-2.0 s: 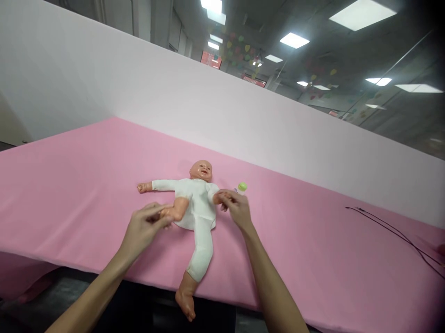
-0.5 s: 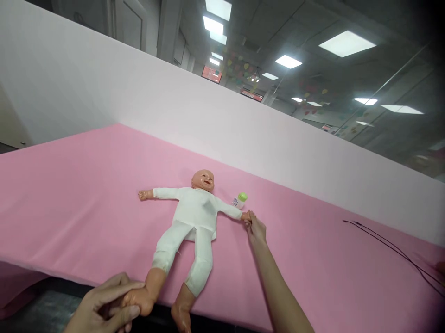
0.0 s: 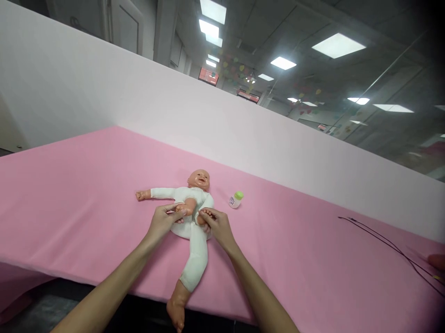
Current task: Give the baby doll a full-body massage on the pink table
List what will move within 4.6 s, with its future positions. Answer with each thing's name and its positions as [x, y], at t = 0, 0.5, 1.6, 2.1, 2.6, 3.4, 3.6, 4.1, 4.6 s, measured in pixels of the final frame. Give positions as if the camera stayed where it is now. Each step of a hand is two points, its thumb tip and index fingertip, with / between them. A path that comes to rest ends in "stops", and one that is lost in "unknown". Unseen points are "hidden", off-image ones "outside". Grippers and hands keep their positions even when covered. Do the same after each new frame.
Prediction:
left hand: [191, 208]/[188, 209] [139, 300]/[145, 286] unknown
right hand: [202, 210]/[201, 218] [242, 204]/[243, 211] [245, 216]/[251, 216] [192, 324]/[193, 277] [231, 302]/[223, 277] [215, 228]/[213, 219] [216, 306]/[216, 281] [212, 225]/[212, 216] unknown

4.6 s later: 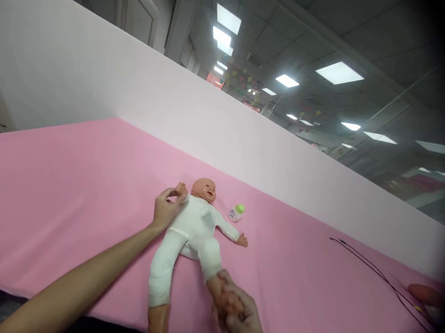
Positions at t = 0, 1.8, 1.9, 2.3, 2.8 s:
left hand: [184, 194]/[181, 195] [191, 209]/[189, 207] [189, 204]/[186, 202] [158, 186]/[152, 185] [190, 187]/[180, 177]

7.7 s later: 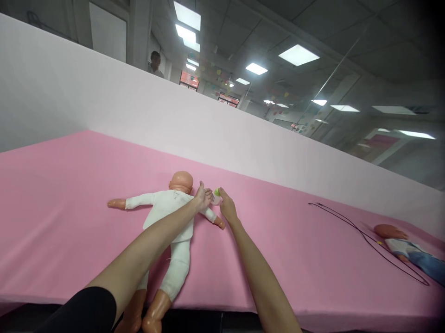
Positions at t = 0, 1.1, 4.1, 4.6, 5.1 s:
right hand: [219, 197]/[218, 189] [166, 202]/[173, 181] [179, 224]/[174, 230] [184, 200]/[184, 201] [182, 208]/[180, 204]

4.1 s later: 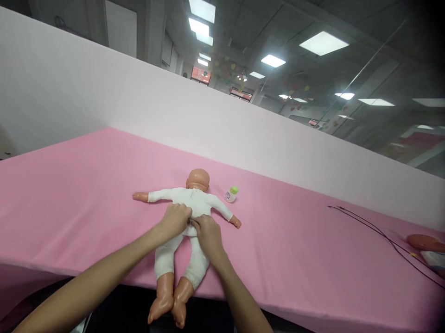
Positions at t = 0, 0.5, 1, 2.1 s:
left hand: [186, 216]/[187, 221] [194, 195]/[191, 198] [189, 202]/[188, 207] [189, 216]/[189, 222]
right hand: [198, 220]/[194, 225] [202, 197]/[201, 198] [200, 205]/[198, 200] [198, 217]/[194, 218]

